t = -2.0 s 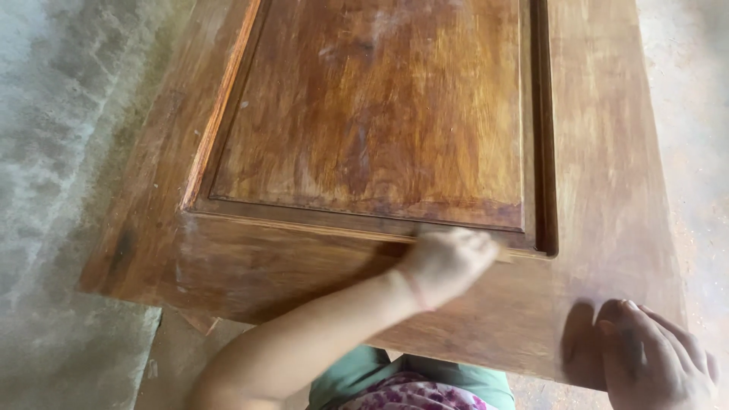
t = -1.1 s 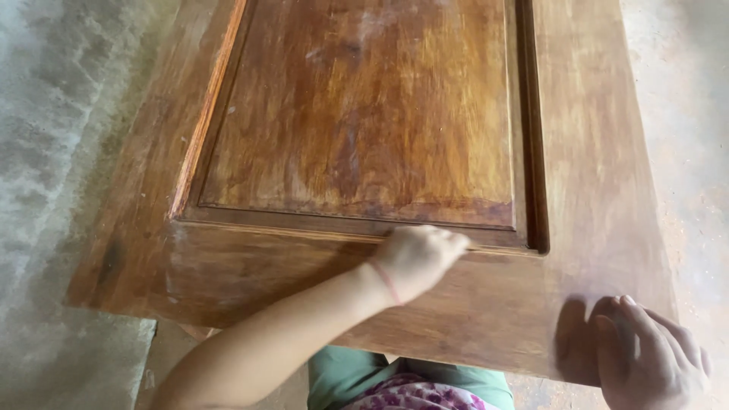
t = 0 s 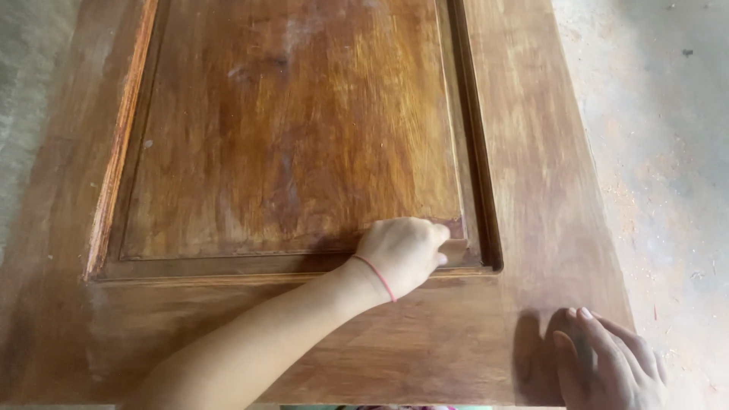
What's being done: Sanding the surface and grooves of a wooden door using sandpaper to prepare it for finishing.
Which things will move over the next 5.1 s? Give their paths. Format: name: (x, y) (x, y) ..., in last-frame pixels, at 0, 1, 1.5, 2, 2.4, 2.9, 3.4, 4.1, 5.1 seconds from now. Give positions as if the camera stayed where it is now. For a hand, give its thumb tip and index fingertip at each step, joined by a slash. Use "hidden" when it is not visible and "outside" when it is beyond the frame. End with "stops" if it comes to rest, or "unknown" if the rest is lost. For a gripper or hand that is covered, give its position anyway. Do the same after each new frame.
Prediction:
folded brown sandpaper: (439, 247) (366, 150) (233, 263) (417, 278) (372, 282) (426, 284) (311, 294) (369, 286) (354, 243)
left hand: (444, 259)/(429, 253) (375, 155)/(363, 158) (241, 279)/(247, 245) (444, 270)/(442, 266) (403, 287)/(392, 293) (472, 301)/(473, 286) (345, 299)/(353, 295) (417, 293)/(418, 289) (367, 262)/(343, 242)

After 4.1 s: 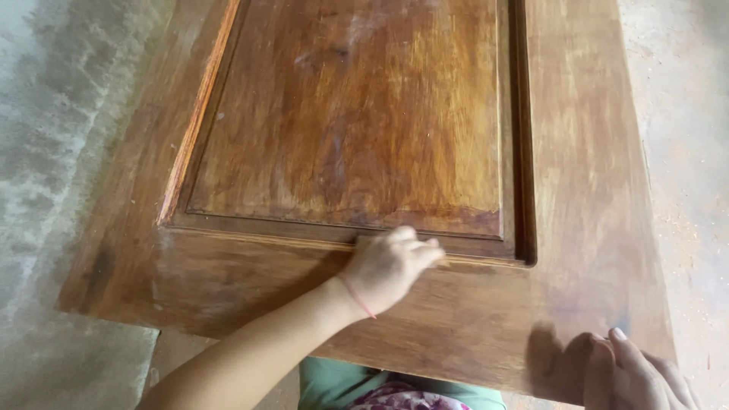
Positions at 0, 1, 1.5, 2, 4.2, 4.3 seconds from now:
folded brown sandpaper: (401, 249) (391, 213) (401, 220) (489, 232) (422, 227) (495, 231)
left hand: (445, 260)/(447, 258) (401, 231)/(381, 212) (414, 233)/(400, 207) (492, 241)/(479, 224) (437, 243)/(424, 224) (498, 237)/(489, 225)
right hand: (607, 351)/(619, 343) (606, 345)/(624, 336) (611, 344)/(629, 334) (615, 346)/(632, 332) unknown

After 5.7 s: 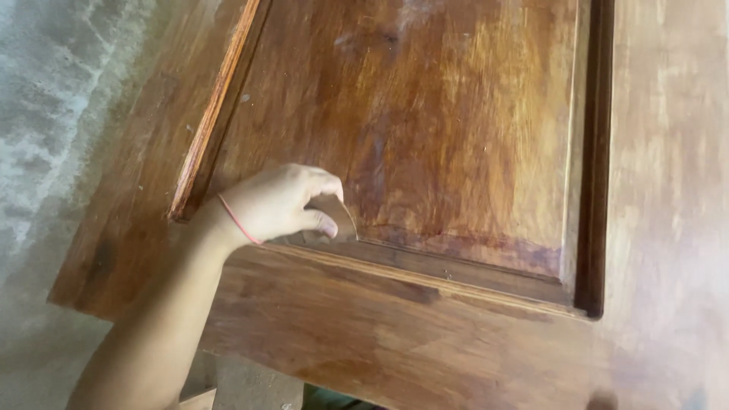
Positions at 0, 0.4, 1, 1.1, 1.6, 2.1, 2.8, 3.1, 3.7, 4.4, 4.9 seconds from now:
folded brown sandpaper: (322, 220) (371, 238) (493, 269) (512, 273) (528, 281) (550, 276) (561, 279) (565, 283) (563, 286) (560, 289) (546, 287)
left hand: (338, 231)/(331, 214) (388, 251)/(382, 234) (515, 269)/(504, 262) (533, 285)/(520, 272) (553, 283)/(540, 278) (573, 305)/(554, 268) (576, 305)/(573, 285) (594, 279)/(583, 269) (578, 277)/(571, 283) (569, 301)/(556, 280) (562, 288)/(548, 280)

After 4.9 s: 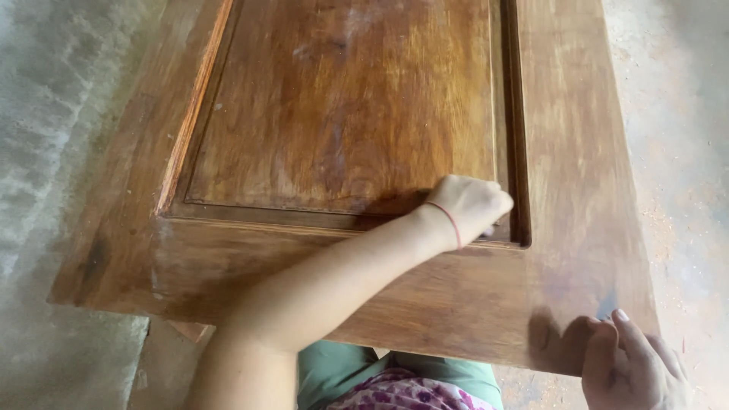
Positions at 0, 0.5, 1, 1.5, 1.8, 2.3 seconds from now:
folded brown sandpaper: (478, 220) (486, 217) (472, 218) (404, 245) (459, 245) (451, 244)
left hand: (491, 219)/(479, 213) (513, 224)/(499, 220) (498, 212)/(482, 221) (449, 255)/(449, 240) (502, 260)/(500, 248) (495, 253)/(487, 253)

